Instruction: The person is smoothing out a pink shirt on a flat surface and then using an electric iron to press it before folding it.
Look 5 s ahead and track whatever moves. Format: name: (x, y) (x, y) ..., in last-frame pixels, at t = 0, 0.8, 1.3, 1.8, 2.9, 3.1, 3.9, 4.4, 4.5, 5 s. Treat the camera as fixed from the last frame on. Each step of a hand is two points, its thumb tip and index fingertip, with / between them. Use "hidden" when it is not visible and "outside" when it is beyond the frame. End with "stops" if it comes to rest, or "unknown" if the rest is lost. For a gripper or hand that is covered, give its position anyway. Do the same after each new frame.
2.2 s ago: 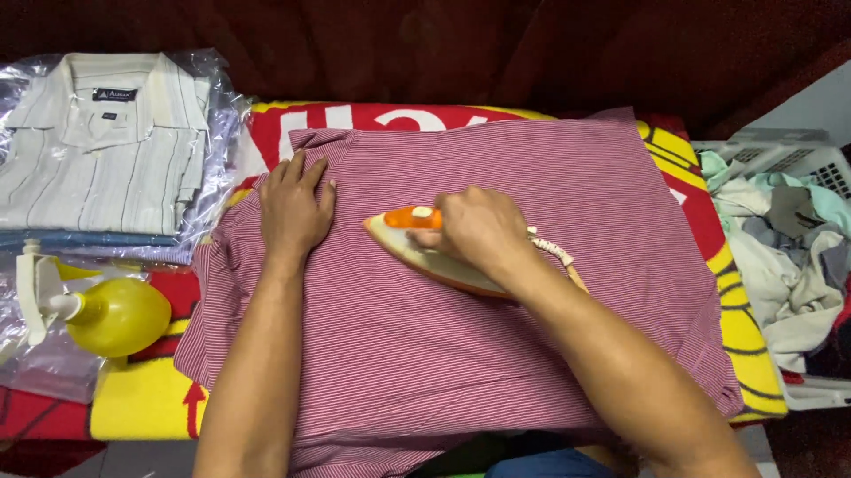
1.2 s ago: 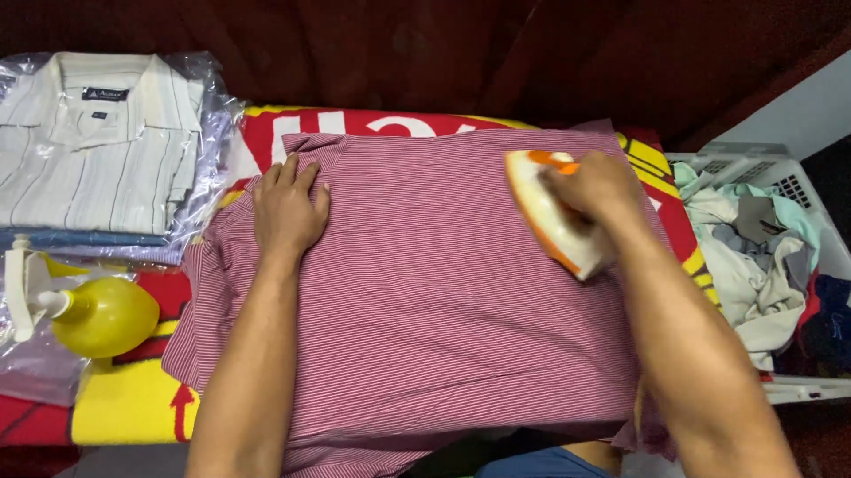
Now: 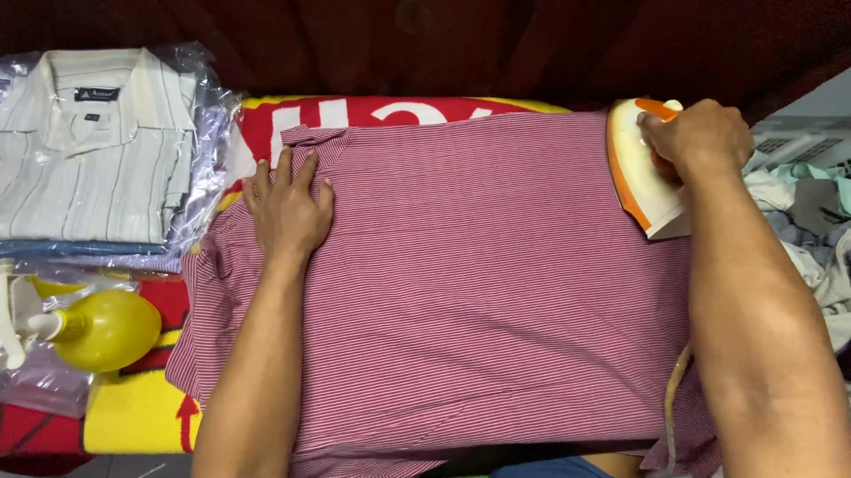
orange and white electric iron: (652, 167) (431, 200) (588, 170) (616, 191) (615, 190) (655, 198) (414, 232) (564, 181) (601, 179) (594, 201)
left hand: (328, 184)/(311, 155) (323, 185)/(310, 159) (324, 183)/(311, 158) (324, 184)/(305, 158) (316, 180)/(308, 156) (316, 179)/(302, 157) (301, 182)/(297, 160) stops
right hand: (647, 117)/(679, 150) (398, 181)/(432, 169) (576, 138)/(617, 143) (601, 146)/(642, 177) (599, 152)/(649, 160) (644, 153)/(691, 173) (382, 210)/(418, 201) (545, 146)/(590, 152) (581, 143)/(630, 151) (571, 160)/(618, 173)

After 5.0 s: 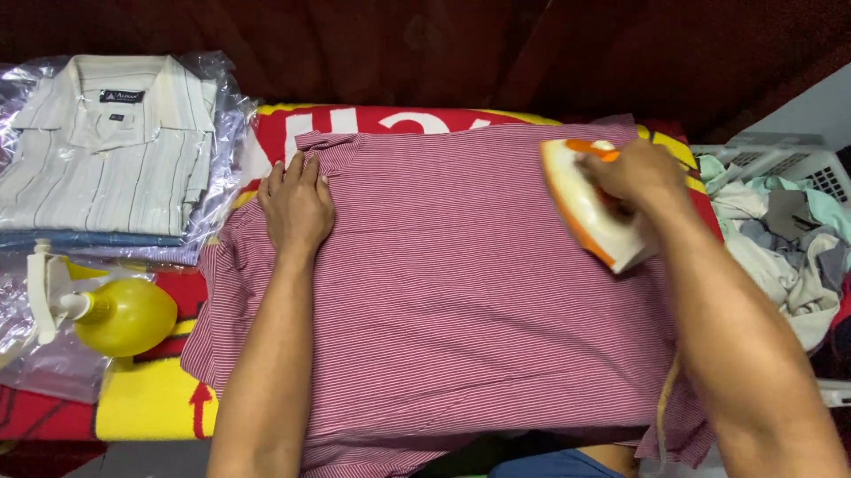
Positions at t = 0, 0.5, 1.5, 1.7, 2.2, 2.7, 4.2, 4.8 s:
orange and white electric iron: (597, 202) (420, 272) (620, 197) (583, 206) (434, 246) (579, 216) (334, 261) (359, 256)
left hand: (322, 180)/(316, 160) (319, 182)/(315, 161) (322, 179)/(316, 159) (320, 179)/(314, 158) (320, 181)/(315, 159) (321, 186)/(314, 162) (155, 159)/(232, 127) (159, 157)/(231, 131)
right hand: (576, 162)/(620, 175) (387, 265)/(423, 249) (602, 159)/(646, 170) (565, 172)/(602, 178) (403, 233)/(436, 217) (559, 181)/(594, 183) (313, 273)/(334, 237) (335, 259)/(359, 232)

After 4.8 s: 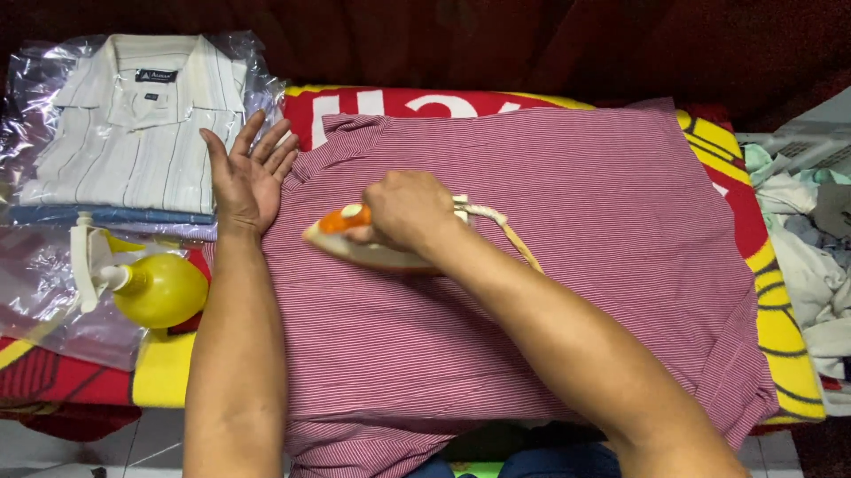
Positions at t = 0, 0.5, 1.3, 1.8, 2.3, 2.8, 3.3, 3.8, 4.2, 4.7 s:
orange and white electric iron: (383, 239) (604, 198) (565, 203) (475, 187) (663, 163) (778, 227) outside (787, 107) (791, 97) (791, 97)
pink striped shirt: (532, 252) (532, 252) (532, 252) (532, 252) (532, 252) (532, 252) (532, 252) (532, 252) (532, 252) (560, 289)
left hand: (192, 133)/(261, 109) (209, 127)/(263, 109) (338, 171)/(337, 158) (337, 172)/(337, 159) (338, 172)/(336, 159) (337, 172)/(337, 160) (335, 167)/(336, 154) (341, 168)/(343, 155) (337, 167)/(337, 147) (334, 168)/(313, 151)
right hand: (359, 241)/(384, 214) (587, 171)/(628, 172) (550, 174)/(582, 175) (456, 158)/(485, 160) (657, 115)/(701, 136) (789, 181)/(823, 224) outside (829, 117)/(811, 119) (724, 185)/(756, 184) (673, 219)/(722, 225)

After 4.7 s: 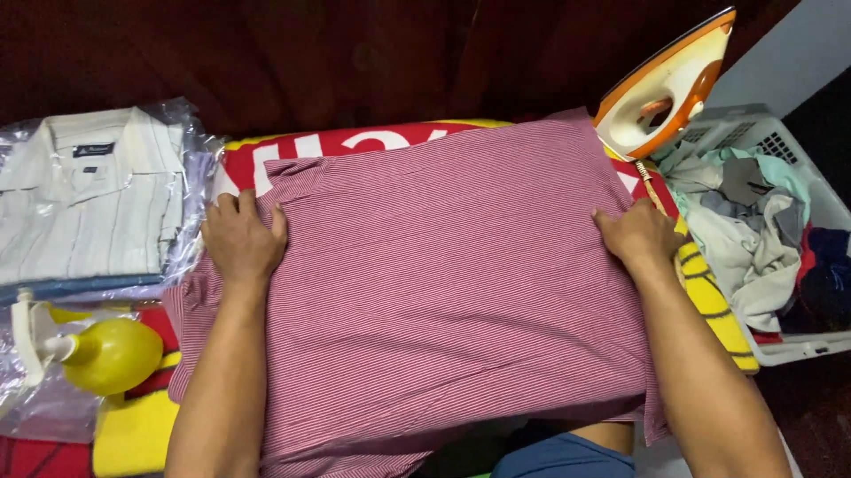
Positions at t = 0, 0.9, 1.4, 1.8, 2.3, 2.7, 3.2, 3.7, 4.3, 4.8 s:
pink striped shirt: (439, 285) (502, 288) (494, 331) (485, 318) (484, 332) (483, 328) (461, 314) (454, 306) (461, 301) (453, 295)
left hand: (276, 208)/(254, 195) (347, 107)/(334, 81) (392, 262)/(345, 202) (329, 257)/(306, 239) (278, 325)/(241, 332) (344, 210)/(300, 191) (348, 187)/(337, 197) (367, 155)/(368, 159) (372, 148)/(366, 145) (434, 178)/(416, 146)
right hand: (593, 212)/(638, 211) (842, 322)/(817, 320) (702, 282)/(740, 264) (555, 243)/(569, 228) (576, 239)/(592, 239) (576, 234)/(602, 216) (447, 175)/(454, 145) (455, 149)/(469, 141) (473, 159)/(489, 139) (442, 171)/(448, 146)

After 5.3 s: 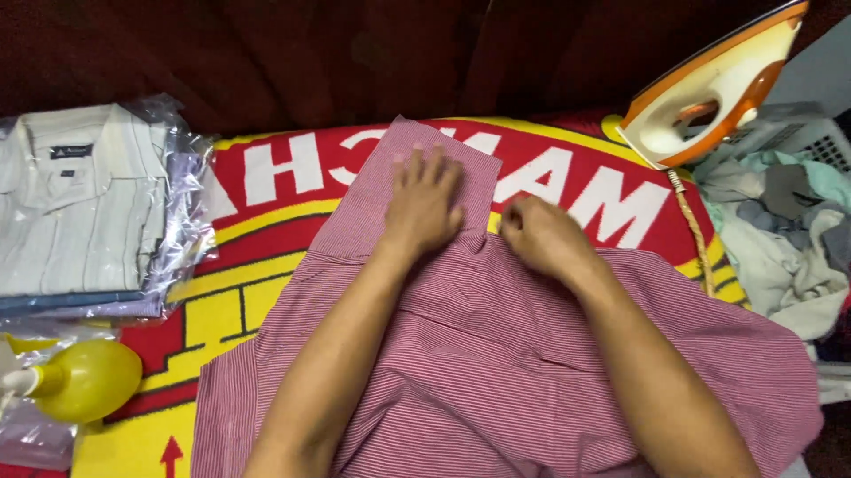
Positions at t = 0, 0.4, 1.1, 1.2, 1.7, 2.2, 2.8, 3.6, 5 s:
pink striped shirt: (479, 339) (481, 350) (477, 362) (477, 362) (479, 351) (466, 357) (464, 357) (447, 345) (453, 331)
left hand: (461, 208)/(458, 164) (491, 219)/(478, 180) (341, 239)/(312, 200) (317, 249)/(287, 211) (387, 419)/(394, 383) (381, 419)/(377, 409) (402, 450)/(369, 422) (354, 348)/(323, 290) (382, 330)/(354, 271)
right hand: (506, 232)/(507, 226) (514, 282)/(531, 279) (445, 300)/(449, 252) (443, 300)/(447, 254) (405, 228)/(417, 190) (397, 234)/(411, 182) (397, 231)/(413, 181) (388, 173)/(428, 137) (394, 140)/(412, 124)

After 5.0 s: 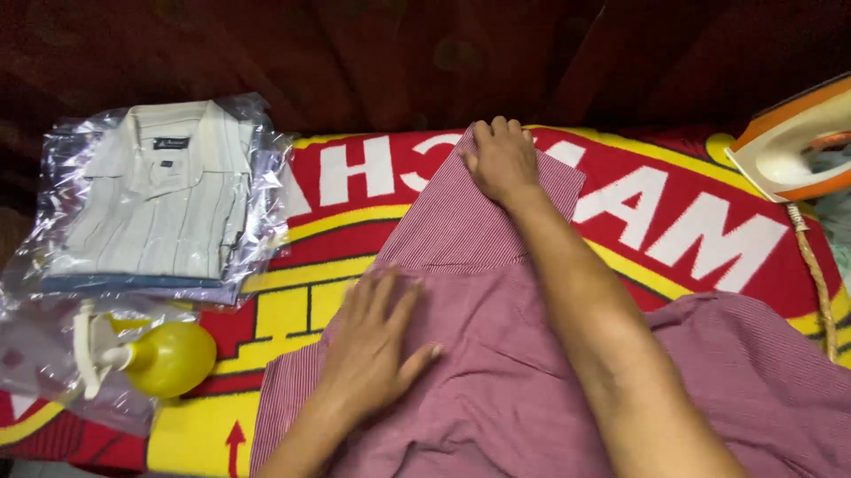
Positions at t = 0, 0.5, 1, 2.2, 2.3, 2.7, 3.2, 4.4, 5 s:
pink striped shirt: (512, 352) (529, 364) (529, 364) (529, 364) (529, 364) (535, 380) (538, 379) (534, 369) (534, 369)
left hand: (442, 345)/(416, 281) (464, 370)/(436, 284) (432, 326)/(408, 262) (469, 367)/(459, 298) (456, 379)/(445, 305) (451, 392)/(436, 323) (465, 412)/(463, 403) (408, 312)/(385, 276) (342, 307)/(317, 287)
right hand: (461, 146)/(480, 131) (463, 212)/(489, 171) (478, 180)/(499, 143) (477, 214)/(494, 183) (471, 211)/(489, 170) stops

